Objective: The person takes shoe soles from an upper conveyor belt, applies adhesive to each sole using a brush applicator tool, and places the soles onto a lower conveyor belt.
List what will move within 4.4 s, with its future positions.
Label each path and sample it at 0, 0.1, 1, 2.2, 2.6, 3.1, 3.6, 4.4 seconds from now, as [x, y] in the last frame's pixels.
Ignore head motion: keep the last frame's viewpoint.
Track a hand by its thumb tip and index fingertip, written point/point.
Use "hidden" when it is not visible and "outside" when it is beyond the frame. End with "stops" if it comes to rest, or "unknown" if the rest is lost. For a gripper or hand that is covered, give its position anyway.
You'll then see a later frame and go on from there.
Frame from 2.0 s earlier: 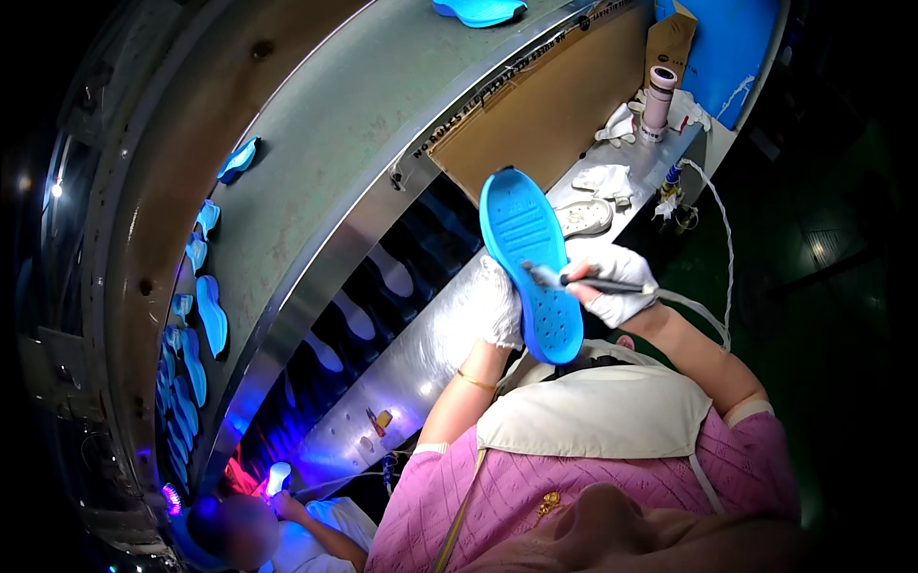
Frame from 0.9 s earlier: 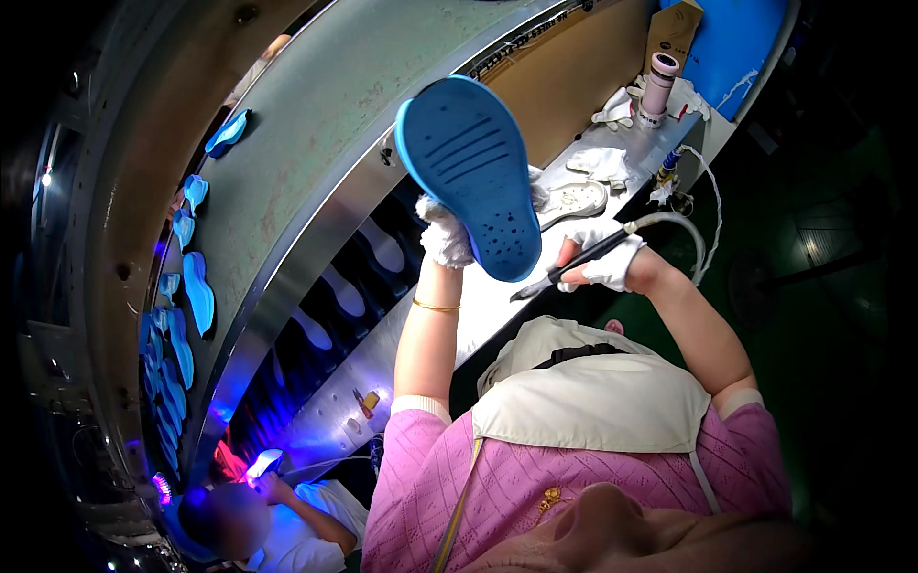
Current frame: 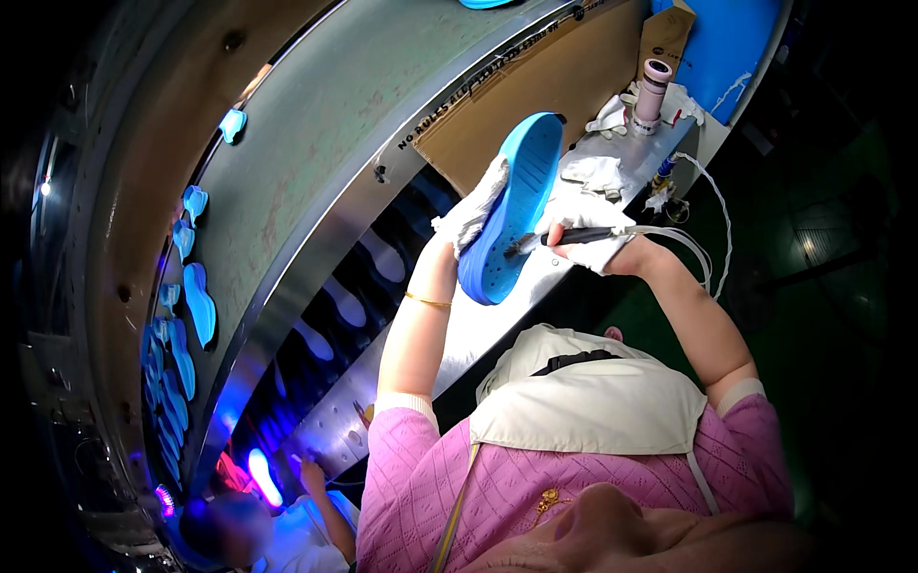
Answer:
brush applicator with hose: [574, 236] [581, 244] [584, 252] [592, 250] [572, 291] [582, 274] [574, 279] [597, 256]
blue shoe sole: [514, 212] [504, 208] [542, 259] [518, 209] [492, 185] [488, 183] [517, 181] [561, 234]
left hand: [504, 164]/[527, 182] [490, 161]/[521, 181] [490, 227]/[544, 216] [464, 230]/[526, 193] [444, 224]/[501, 176] [432, 212]/[496, 172] [455, 185]/[520, 170] [536, 199]/[555, 214]
right hand: [558, 257]/[560, 251] [566, 260]/[567, 255] [560, 253]/[563, 238] [578, 254]/[579, 246] [561, 285]/[562, 279] [558, 296]/[559, 289] [559, 289]/[564, 285] [587, 283]/[582, 276]

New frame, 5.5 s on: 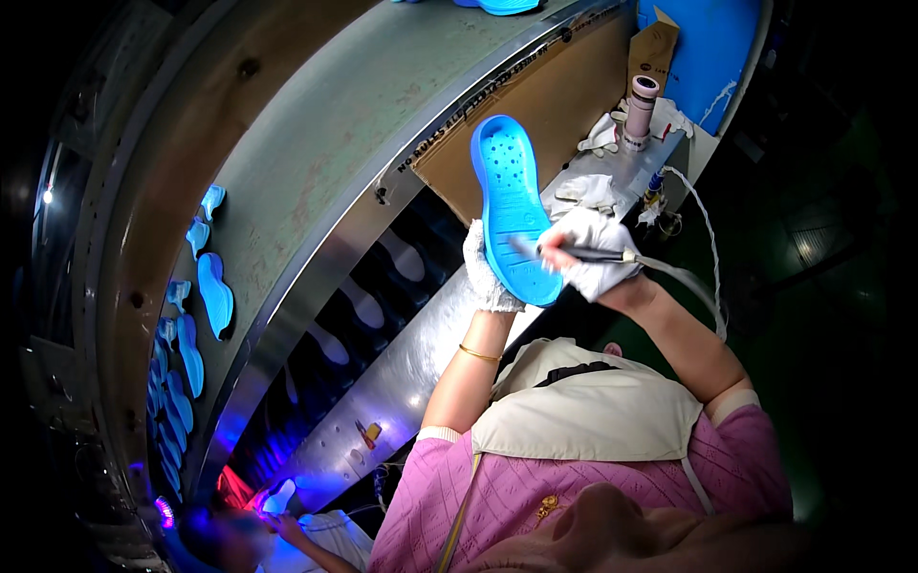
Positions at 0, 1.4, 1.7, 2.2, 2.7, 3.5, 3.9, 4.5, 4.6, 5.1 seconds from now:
brush applicator with hose: [577, 252] [595, 205] [607, 226] [629, 208] [570, 222] [594, 235] [604, 207] [595, 296] [590, 310] [548, 258]
blue shoe sole: [514, 212] [510, 196] [488, 138] [461, 16] stops
blue shoe sole: [215, 294] [215, 294] [215, 294] [215, 294] [216, 292] [476, 302] [522, 290] [535, 348] [531, 347] [509, 277]
left hand: [476, 223]/[515, 208] [487, 206]/[518, 197] [450, 152]/[512, 148] [413, 92]/[402, 76] [240, 319]/[229, 314] [394, 249]/[486, 220] [475, 254]/[520, 228] [479, 319]/[543, 295] [477, 310]/[541, 288] [415, 280]/[487, 236]
right hand: [544, 266]/[547, 260] [582, 214]/[573, 205] [599, 229]/[592, 220] [621, 218]/[624, 208] [564, 233]/[562, 219] [577, 236]/[584, 222] [596, 210]/[602, 199] [594, 302]/[596, 289] [580, 317]/[582, 304] [539, 265]/[539, 255]

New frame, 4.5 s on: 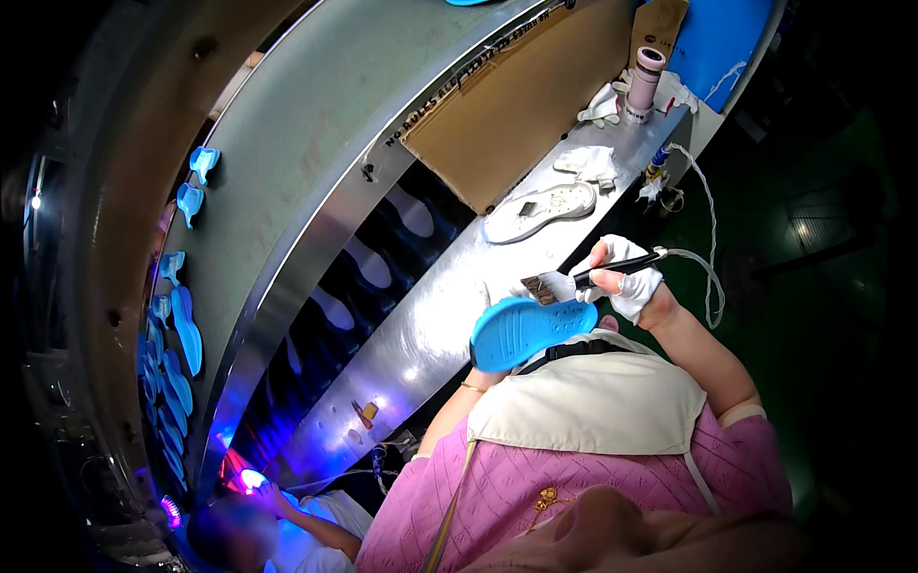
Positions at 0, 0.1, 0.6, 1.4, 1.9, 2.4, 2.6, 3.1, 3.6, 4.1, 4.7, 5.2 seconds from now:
brush applicator with hose: [594, 275] [588, 288] [545, 233] [559, 234] [548, 223] [541, 286] [574, 264] [547, 277] [554, 274] [568, 274] [570, 268] [599, 239]
blue shoe sole: [531, 329] [526, 327] [504, 255] [486, 264] [525, 257] [508, 261] [518, 265] [460, 224] [423, 213] [509, 205] [519, 226] [458, 198]
left hand: [474, 295]/[539, 270] [471, 285]/[537, 263] [407, 254]/[482, 208] [394, 234]/[469, 187] [432, 235]/[488, 195] [421, 224]/[483, 199] [449, 251]/[513, 229] [400, 242]/[477, 184] [369, 257]/[442, 156] [446, 180]/[517, 171] [509, 167]/[518, 177] [391, 182]/[464, 160]
right hand: [593, 280]/[595, 267] [577, 295]/[580, 281] [536, 240]/[536, 230] [547, 250]/[548, 237] [527, 229]/[535, 209] [532, 286]/[532, 272] [556, 277]/[561, 260] [537, 289]/[537, 272] [547, 282]/[547, 273] [558, 294]/[557, 284] [555, 284]/[554, 279] [588, 263]/[594, 254]

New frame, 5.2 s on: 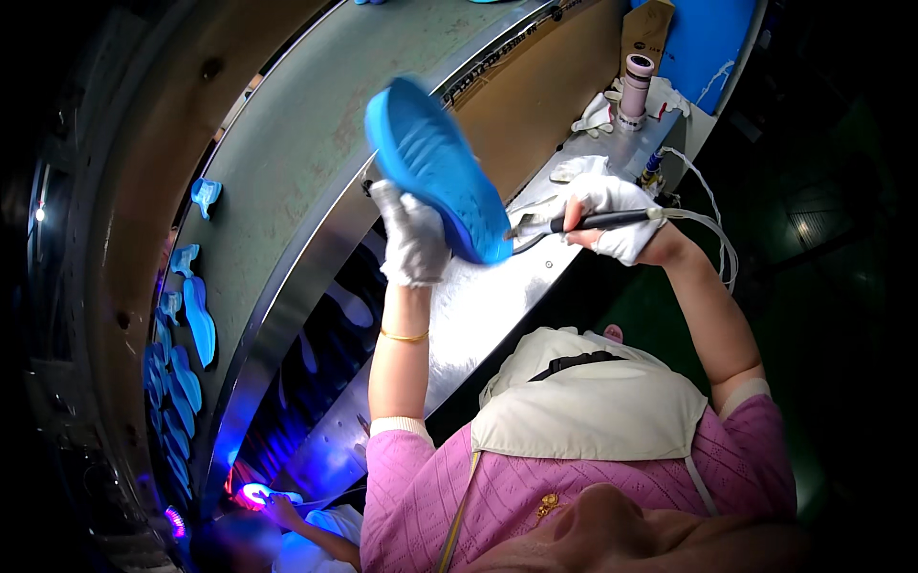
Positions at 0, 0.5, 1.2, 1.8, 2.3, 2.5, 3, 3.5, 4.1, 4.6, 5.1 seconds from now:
brush applicator with hose: [581, 222] [575, 197] [549, 278] [585, 228] [575, 257] [560, 291] [570, 288] [565, 286] [595, 265] [604, 242] [577, 245]
blue shoe sole: [439, 172] [533, 250] [500, 230] [504, 224] [482, 182] [474, 182] [472, 171] [518, 185] [551, 235] [539, 208] [521, 207]
left hand: [390, 177]/[456, 159] [488, 236]/[535, 216] [445, 218]/[497, 193] [433, 226]/[501, 189] [436, 226]/[488, 175] [435, 222]/[486, 169] [426, 207]/[486, 163] [467, 183]/[522, 180] [527, 206]/[547, 219] [497, 204]/[545, 210] [478, 230]/[519, 212]
right hand: [572, 246]/[577, 236] [556, 209]/[562, 196] [546, 285]/[539, 269] [567, 243]/[567, 234] [561, 267]/[562, 260] [548, 294]/[551, 285] [557, 298]/[557, 290] [556, 296]/[556, 290] [590, 290]/[583, 286] [594, 264]/[590, 251] [556, 252]/[559, 242]

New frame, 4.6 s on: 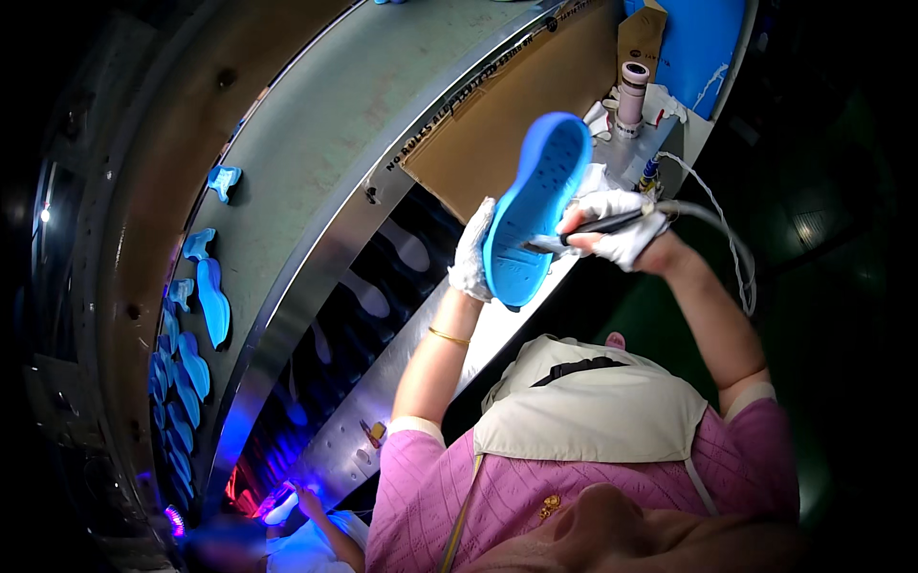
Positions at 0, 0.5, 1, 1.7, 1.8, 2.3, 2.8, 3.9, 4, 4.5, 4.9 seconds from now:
brush applicator with hose: [585, 231] [557, 232] [592, 134] [610, 180] [610, 169] [597, 196] [542, 212] [534, 217] [538, 217] [546, 267] [568, 280]
blue shoe sole: [535, 209] [517, 208] [527, 230] [473, 120] [445, 54] [445, 25] stops
blue shoe sole: [214, 301] [214, 301] [214, 301] [214, 301] [214, 301] [214, 301] [217, 301] [539, 254] [539, 256] [513, 257] [517, 256]
left hand: [488, 199]/[534, 207] [471, 223]/[510, 208] [473, 234]/[537, 219] [412, 110]/[471, 96] [392, 65]/[431, 52] [266, 260]/[244, 234] [220, 326]/[211, 319] [458, 235]/[497, 199] [458, 236]/[495, 201] [440, 227]/[500, 200] [474, 251]/[520, 237]
right hand: [576, 251]/[572, 240] [538, 239]/[540, 229] [566, 149]/[570, 144] [595, 191]/[596, 179] [598, 181]/[601, 170] [583, 208]/[587, 194] [533, 223]/[530, 209] [523, 213]/[528, 200] [521, 220]/[526, 207] [541, 263]/[539, 251] [560, 281]/[560, 274]

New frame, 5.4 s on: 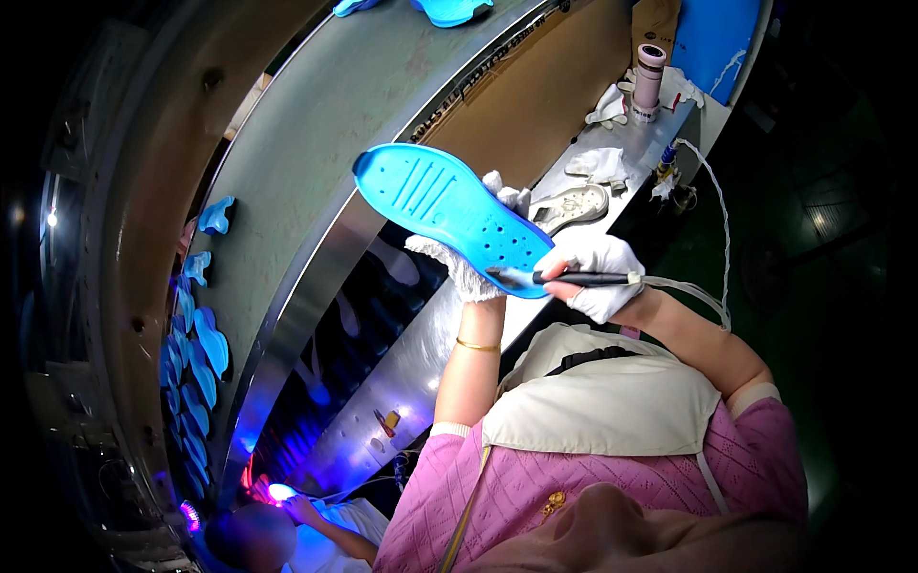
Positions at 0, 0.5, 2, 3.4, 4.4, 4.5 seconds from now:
brush applicator with hose: [561, 278] [579, 264] [605, 230] [576, 285] [576, 290] [583, 279]
blue shoe sole: [456, 218] [447, 207] [446, 203] [513, 243] [489, 195] [488, 194]
left hand: [409, 247]/[477, 179] [389, 262]/[479, 164] [373, 196]/[445, 148] [452, 230]/[504, 200] [441, 238]/[499, 183] [438, 237]/[494, 182]
right hand: [551, 287]/[553, 276] [569, 274]/[573, 262] [596, 249]/[594, 235] [565, 297]/[562, 282] [565, 302]/[563, 293] [569, 291]/[565, 282]

